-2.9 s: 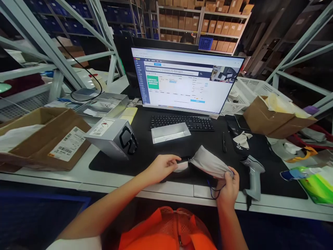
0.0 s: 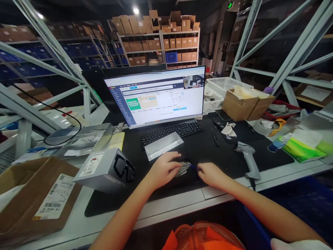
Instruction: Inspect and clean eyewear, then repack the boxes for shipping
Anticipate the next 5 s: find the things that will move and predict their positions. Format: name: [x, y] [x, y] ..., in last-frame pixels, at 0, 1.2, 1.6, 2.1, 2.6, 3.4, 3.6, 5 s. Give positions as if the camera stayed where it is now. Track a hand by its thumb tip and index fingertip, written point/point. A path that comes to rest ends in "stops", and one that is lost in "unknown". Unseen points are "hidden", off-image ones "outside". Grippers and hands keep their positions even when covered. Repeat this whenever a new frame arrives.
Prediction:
gray drawstring eyewear pouch: [183, 169] [177, 170] [168, 179] hidden hidden hidden hidden hidden
black zippered eyewear case: [186, 174] [178, 179] [168, 185] [172, 185] [168, 178] [164, 169] [171, 170] [178, 153]
left hand: [178, 169]/[183, 168] [169, 187]/[167, 173] [154, 185]/[157, 173] [160, 179]/[159, 193] [177, 171]/[177, 182] [166, 177]/[166, 179] [159, 177]/[160, 182] [176, 177]/[170, 175]
right hand: [202, 171]/[200, 174] [191, 176]/[187, 167] [177, 193]/[162, 165] [183, 194]/[170, 166] [171, 188]/[168, 170] [167, 172]/[166, 176] [181, 159]/[180, 163] [188, 136]/[177, 145]

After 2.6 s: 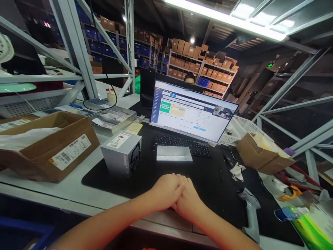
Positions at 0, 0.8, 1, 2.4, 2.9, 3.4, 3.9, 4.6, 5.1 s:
black zippered eyewear case: [170, 187] [169, 175] [175, 179] [192, 167] [179, 147] [175, 155] [174, 156] [174, 160] [188, 168]
silver inner box tray: [174, 154] [174, 154] [174, 154] [174, 154] [174, 154] [174, 160] [173, 165] [170, 167] [181, 171]
silver box sleeve with goggles picture: [122, 153] [122, 153] [122, 153] [122, 153] [122, 153] [122, 153] [122, 153] [122, 151] [159, 143]
left hand: [182, 183]/[177, 194] [167, 184]/[166, 186] [162, 181]/[159, 185] [185, 188]/[185, 183] [165, 144]/[167, 141] [160, 141]/[164, 145] [167, 152]/[165, 144] [136, 161]/[117, 148] [143, 136]/[151, 139]
right hand: [167, 198]/[170, 178] [170, 180]/[168, 184] [188, 173]/[185, 177] [204, 156]/[190, 159] [194, 143]/[192, 142] [189, 145]/[187, 147] [186, 149]/[186, 144] [173, 168]/[178, 153] [183, 181]/[189, 161]

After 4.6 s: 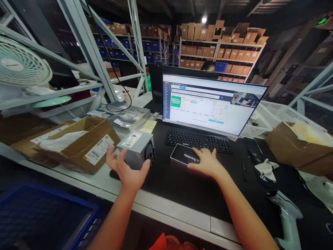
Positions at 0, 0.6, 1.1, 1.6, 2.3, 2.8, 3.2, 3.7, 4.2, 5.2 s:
black zippered eyewear case: [188, 156] [202, 167] [195, 168] [200, 175] hidden hidden hidden hidden hidden hidden
silver inner box tray: [185, 163] [194, 170] [191, 175] [197, 180] hidden hidden hidden hidden hidden hidden
silver box sleeve with goggles picture: [137, 149] [171, 140] [170, 141] [166, 142] [184, 154] [191, 159] [190, 160] [190, 157] [194, 161] [196, 160]
gray barcode scanner: [287, 217] [287, 217] [287, 217] [287, 217] [287, 217] [286, 221] [283, 236] [246, 209] [232, 197] [232, 197]
left hand: [148, 160]/[128, 149] [155, 134]/[163, 136] [161, 139]/[156, 133] [156, 138]/[160, 136] [172, 169]/[168, 145] [182, 172]/[176, 145] [180, 166]/[177, 148] [179, 165]/[176, 145] [186, 176]/[177, 151] [187, 177]/[182, 151]
right hand: [187, 165]/[192, 149] [197, 180]/[203, 160] [192, 179]/[194, 160] [214, 191]/[228, 175] [201, 171]/[200, 163] [278, 212]/[290, 216] [265, 235]/[259, 218] [236, 210]/[230, 201] [250, 164]/[250, 169] [253, 157]/[254, 152]

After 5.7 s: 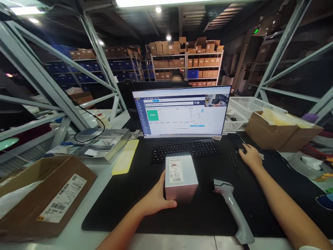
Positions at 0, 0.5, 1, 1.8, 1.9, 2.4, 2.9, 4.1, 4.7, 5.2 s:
silver box sleeve with goggles picture: [181, 178] [175, 187] stops
yellow sticker sheet: [125, 157] [128, 152] [129, 154] [153, 167] [152, 169] [146, 183] [137, 193] [142, 186] [138, 169] [139, 170]
left hand: [175, 204]/[168, 169] [133, 157]/[126, 154] [130, 149]/[127, 149] [147, 178]/[155, 155] [144, 181]/[154, 158] [150, 169]/[158, 158] [148, 166]/[147, 169] [146, 165]/[151, 164] [137, 156]/[141, 148] [137, 154]/[141, 147]
right hand: [240, 149]/[243, 144] [244, 147]/[243, 145] [251, 176]/[249, 164] [170, 159]/[166, 146] [161, 156]/[158, 144] [152, 160]/[150, 158] [147, 159]/[152, 167] [148, 158]/[146, 164] [188, 170]/[191, 175] [188, 177]/[187, 176]

